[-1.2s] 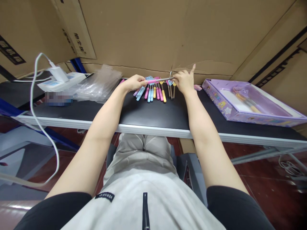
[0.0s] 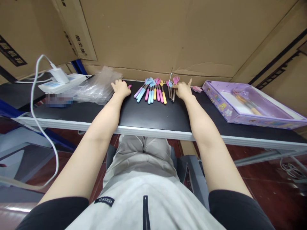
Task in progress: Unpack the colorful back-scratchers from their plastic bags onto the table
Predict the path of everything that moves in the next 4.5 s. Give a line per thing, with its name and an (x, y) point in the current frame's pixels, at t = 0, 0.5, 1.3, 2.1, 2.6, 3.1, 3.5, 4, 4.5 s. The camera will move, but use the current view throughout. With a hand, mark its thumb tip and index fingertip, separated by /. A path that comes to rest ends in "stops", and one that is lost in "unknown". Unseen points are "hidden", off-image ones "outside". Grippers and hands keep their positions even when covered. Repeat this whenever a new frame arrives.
blue-headed back-scratcher: (145, 90) (145, 90) (145, 90) (165, 84) (167, 80) (193, 78) (175, 80) (171, 88) (168, 90)
blue handle grip: (140, 98) (140, 98) (143, 99) (154, 89) (157, 84) (135, 80) (134, 84) (132, 85) (131, 86)
left hand: (130, 86)/(127, 84) (140, 87)/(139, 87) (146, 92)/(145, 95) (154, 90)/(151, 92) (156, 85)/(151, 89) (134, 79)/(131, 84) (134, 85)/(131, 86) (133, 86)/(129, 86) (132, 87)/(128, 84)
right hand: (177, 90)/(172, 90) (175, 91)/(170, 91) (172, 88)/(168, 88) (158, 85)/(156, 89) (161, 81)/(160, 86) (191, 75)/(188, 79) (176, 83)/(171, 83) (174, 89)/(168, 89) (173, 90)/(169, 90)

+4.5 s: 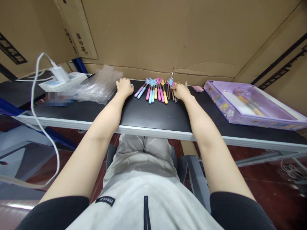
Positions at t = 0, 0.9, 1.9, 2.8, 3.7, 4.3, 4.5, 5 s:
left hand: (133, 86)/(129, 83) (148, 90)/(141, 91) (73, 78)/(72, 80) (75, 78)/(80, 78) (92, 84)/(93, 88) unknown

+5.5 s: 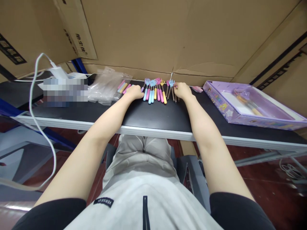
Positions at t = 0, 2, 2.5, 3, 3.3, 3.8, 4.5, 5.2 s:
purple-headed back-scratcher: (144, 86) (182, 79) (172, 85) (171, 89) (171, 89) hidden hidden hidden
purple handle grip: (142, 90) (132, 82) (132, 86) (132, 87) (131, 88) stops
blue-headed back-scratcher: (147, 89) (147, 89) (147, 89) (145, 88) (145, 88) (164, 78) (170, 76) (182, 76)
blue handle grip: (145, 95) (145, 95) (145, 95) (144, 94) (143, 91) (157, 87) (163, 84) (163, 88)
left hand: (143, 92)/(139, 92) (133, 89)/(130, 86) (132, 89)/(127, 86) (144, 92)/(142, 92) (143, 96)/(141, 94) (154, 92)/(152, 92) (160, 89)/(156, 93) (157, 92)/(152, 97)
right hand: (176, 88)/(173, 87) (179, 78)/(180, 81) (171, 87)/(171, 90) (172, 89)/(171, 90) (170, 86)/(171, 88) (158, 75)/(163, 84) (168, 75)/(172, 77) (187, 69)/(189, 77)

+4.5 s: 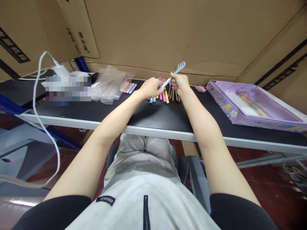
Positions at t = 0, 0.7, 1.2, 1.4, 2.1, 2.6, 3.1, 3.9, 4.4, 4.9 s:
blue-headed back-scratcher: (173, 75) (185, 76) (181, 83) (177, 86) (174, 90) (174, 90) hidden hidden hidden hidden
blue handle grip: (166, 84) (166, 87) (139, 87) (139, 87) (137, 88) stops
pink-headed back-scratcher: (151, 87) (151, 87) (151, 87) (151, 87) (151, 87) (151, 87) (149, 80) (175, 73) (178, 74) hidden
pink handle grip: (149, 94) (149, 94) (149, 94) (149, 94) (149, 94) (150, 92) (148, 84) (167, 81) (169, 81) (143, 83)
left hand: (162, 89)/(158, 92) (160, 92)/(155, 96) (139, 90)/(137, 88) (138, 89)/(135, 84) (150, 90)/(146, 93) (151, 96)/(147, 98) (149, 87)/(147, 90) (163, 86)/(159, 91) (165, 87)/(161, 91) (142, 86)/(139, 87)
right hand: (170, 74)/(175, 76) (190, 69)/(192, 76) (179, 79)/(179, 83) (177, 84)/(175, 88) (177, 87)/(177, 86) (177, 88)/(176, 87) (174, 82)/(171, 83) (169, 69)/(177, 76) (172, 68)/(178, 74) unknown

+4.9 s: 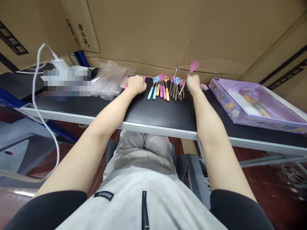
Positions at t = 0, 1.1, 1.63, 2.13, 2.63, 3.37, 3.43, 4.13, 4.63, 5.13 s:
blue-headed back-scratcher: (153, 86) (152, 86) (167, 75) (174, 75) (191, 76) (179, 85) (178, 86) (176, 88) hidden hidden
blue handle grip: (151, 93) (150, 91) (162, 84) (166, 84) (142, 81) hidden hidden hidden (139, 86) (139, 86)
blue-headed back-scratcher: (156, 86) (156, 86) (156, 86) (156, 86) (156, 86) (156, 86) (156, 86) (154, 81) (170, 74) (174, 73)
blue handle grip: (155, 93) (155, 93) (155, 93) (155, 93) (155, 93) (155, 93) (155, 93) (152, 86) (164, 83) (167, 80)
left hand: (144, 83)/(140, 83) (150, 93)/(148, 93) (159, 90)/(157, 91) (164, 90)/(161, 94) (142, 85)/(139, 84) (144, 82)/(141, 83) (148, 84)/(144, 85) (151, 91)/(149, 90) (160, 89)/(158, 90) (163, 86)/(161, 88)

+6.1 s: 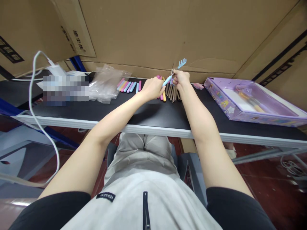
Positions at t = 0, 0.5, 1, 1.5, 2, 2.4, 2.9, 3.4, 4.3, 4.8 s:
blue-headed back-scratcher: (175, 73) (182, 77) (174, 84) (172, 87) (171, 87) hidden hidden hidden hidden hidden
blue handle grip: (167, 80) (145, 83) hidden hidden hidden hidden hidden hidden hidden hidden
yellow-headed back-scratcher: (155, 84) (155, 84) (155, 84) (155, 84) (154, 83) (157, 82) (154, 79) (168, 72) (174, 70) (207, 74)
yellow handle grip: (155, 91) (155, 91) (155, 91) (155, 91) (153, 87) (154, 82) (157, 78) (161, 74) (166, 78) (152, 81)
left hand: (163, 87)/(160, 88) (145, 88)/(142, 87) unknown
right hand: (173, 70)/(178, 71) (180, 72)/(182, 76) (173, 83)/(173, 86) (174, 83)/(175, 84) (172, 82)/(172, 84) (159, 81)/(162, 86) (158, 89)/(155, 89) (167, 63)/(164, 77) (169, 62)/(170, 71) (208, 73)/(204, 74)

